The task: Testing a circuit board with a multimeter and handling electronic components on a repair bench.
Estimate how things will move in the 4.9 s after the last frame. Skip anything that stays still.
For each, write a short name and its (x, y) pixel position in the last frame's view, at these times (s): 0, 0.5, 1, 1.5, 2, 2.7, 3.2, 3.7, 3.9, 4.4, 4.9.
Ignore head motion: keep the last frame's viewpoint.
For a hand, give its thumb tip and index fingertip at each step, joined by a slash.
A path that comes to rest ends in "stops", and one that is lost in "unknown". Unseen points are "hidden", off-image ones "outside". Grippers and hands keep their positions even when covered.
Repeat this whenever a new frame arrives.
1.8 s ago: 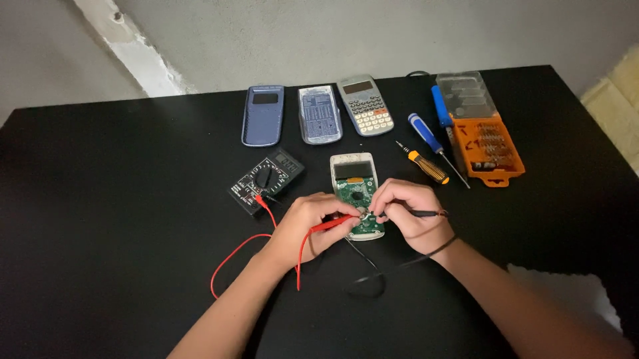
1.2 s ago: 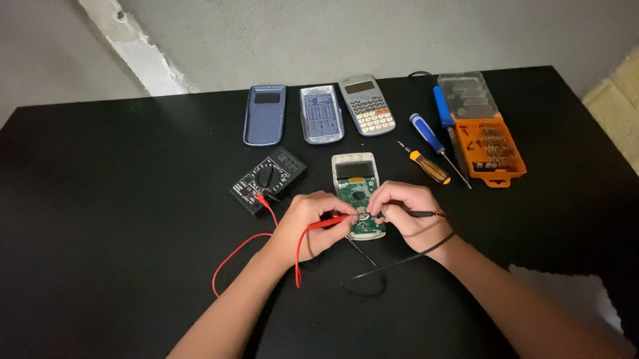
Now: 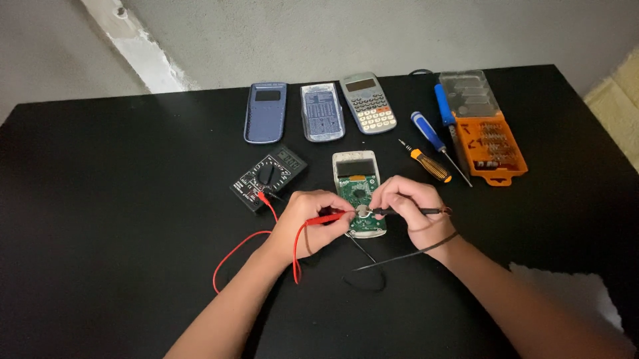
red multimeter probe: (326, 218) (327, 219) (326, 219) (327, 220) (326, 220) (326, 221) (318, 203) (333, 187) stops
black multimeter probe: (405, 210) (402, 213) (402, 212) (402, 211) (402, 211) (400, 211) (411, 181) (404, 168) (395, 171) stops
left hand: (350, 217)/(352, 212) (350, 218)/(352, 213) (351, 218)/(351, 213) (350, 219)/(349, 213) (351, 219)/(351, 214) (351, 218)/(351, 214) (346, 194)/(348, 189) (351, 179)/(354, 174) (352, 177)/(358, 177) stops
right hand: (389, 195)/(384, 211) (375, 196)/(376, 215) (380, 193)/(381, 213) (381, 193)/(381, 213) (380, 192)/(380, 213) (379, 192)/(381, 213) (403, 160)/(399, 178) (369, 160)/(373, 170) (369, 163)/(375, 170) stops

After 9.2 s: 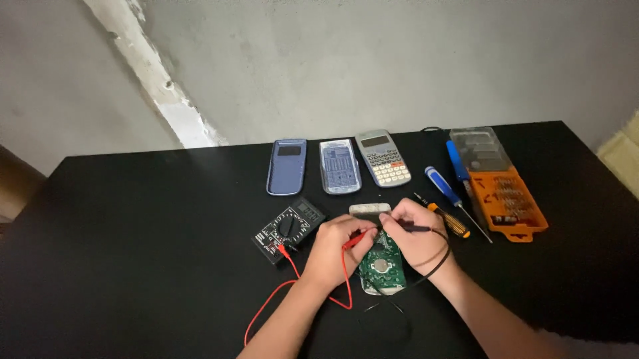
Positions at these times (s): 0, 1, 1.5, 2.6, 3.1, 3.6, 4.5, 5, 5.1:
right hand: (382, 218)/(390, 226) (380, 217)/(389, 227) (378, 217)/(388, 225) (380, 217)/(389, 226) (375, 220)/(384, 226) (371, 221)/(380, 225) stops

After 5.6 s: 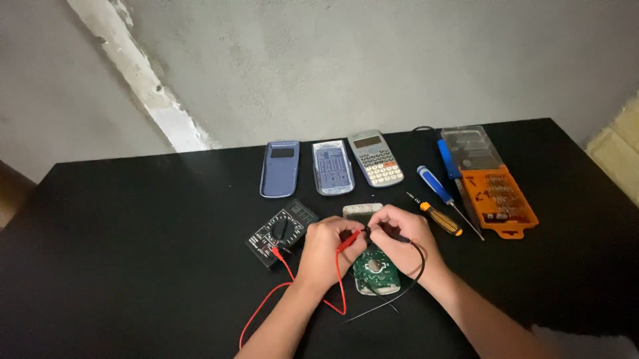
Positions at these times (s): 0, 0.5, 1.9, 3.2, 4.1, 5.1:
red multimeter probe: (347, 241) (348, 242) (347, 242) (348, 242) (347, 240) (303, 314)
black multimeter probe: (393, 234) (393, 235) (395, 236) (395, 236) (393, 234) (335, 306)
left hand: (362, 237)/(363, 230) (362, 237)/(363, 232) (362, 238)/(364, 233) (363, 238)/(364, 231) (361, 236)/(363, 230) (306, 299)/(314, 273)
right hand: (370, 228)/(368, 227) (371, 230)/(369, 227) (372, 230)/(369, 229) (372, 231)/(369, 229) (371, 228)/(369, 228) (334, 304)/(324, 289)

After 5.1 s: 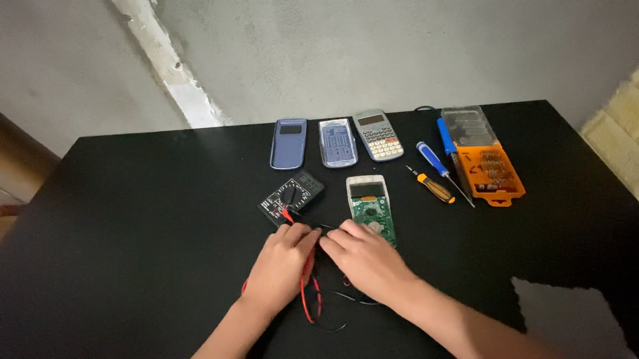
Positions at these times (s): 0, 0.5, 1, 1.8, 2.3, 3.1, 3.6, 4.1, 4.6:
red multimeter probe: (309, 263) (300, 258) (291, 253) stops
black multimeter probe: (336, 257) (326, 249) (316, 240) stops
green circuit board: (372, 219) (372, 219) (367, 217) (362, 214) (422, 213) (425, 229) (429, 237) stops
left hand: (311, 251)/(319, 230) (350, 268)/(356, 235) (353, 301)/(357, 265) stops
right hand: (336, 256)/(327, 243) (379, 218)/(358, 187) (351, 227)/(386, 197) (351, 225)/(378, 185) (408, 221)/(439, 198) (406, 234)/(440, 234) (344, 233)/(375, 229) (352, 231)/(376, 232) (359, 229)/(388, 227)

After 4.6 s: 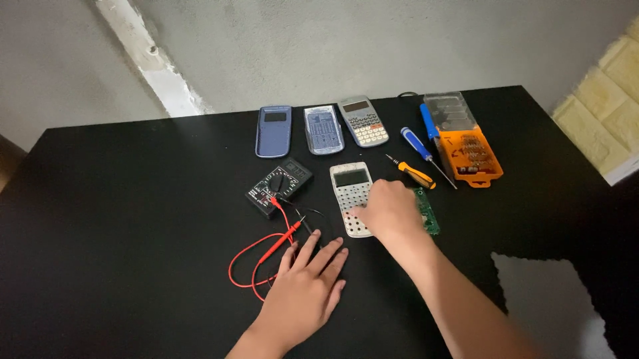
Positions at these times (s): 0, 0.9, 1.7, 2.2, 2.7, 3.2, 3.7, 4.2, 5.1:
white dotted rubber keypad membrane: (354, 207) (359, 204) (451, 178) (465, 216) stops
dark calculator LCD panel: (350, 177) (350, 177) (350, 177) (350, 177) (349, 179) (348, 178) (352, 174) (490, 174) (517, 211)
left hand: (343, 283)/(346, 252) (343, 283)/(344, 253) (342, 283)/(346, 253) (341, 284)/(345, 253) (371, 285)/(374, 241) (377, 277)/(367, 233) stops
right hand: (347, 214)/(375, 211) (364, 189)/(368, 181) (466, 176)/(460, 167) (476, 205)/(484, 204) (355, 180)/(352, 163) (357, 184)/(361, 172) (364, 166)/(361, 169) (511, 162)/(506, 164) (532, 201)/(531, 191)

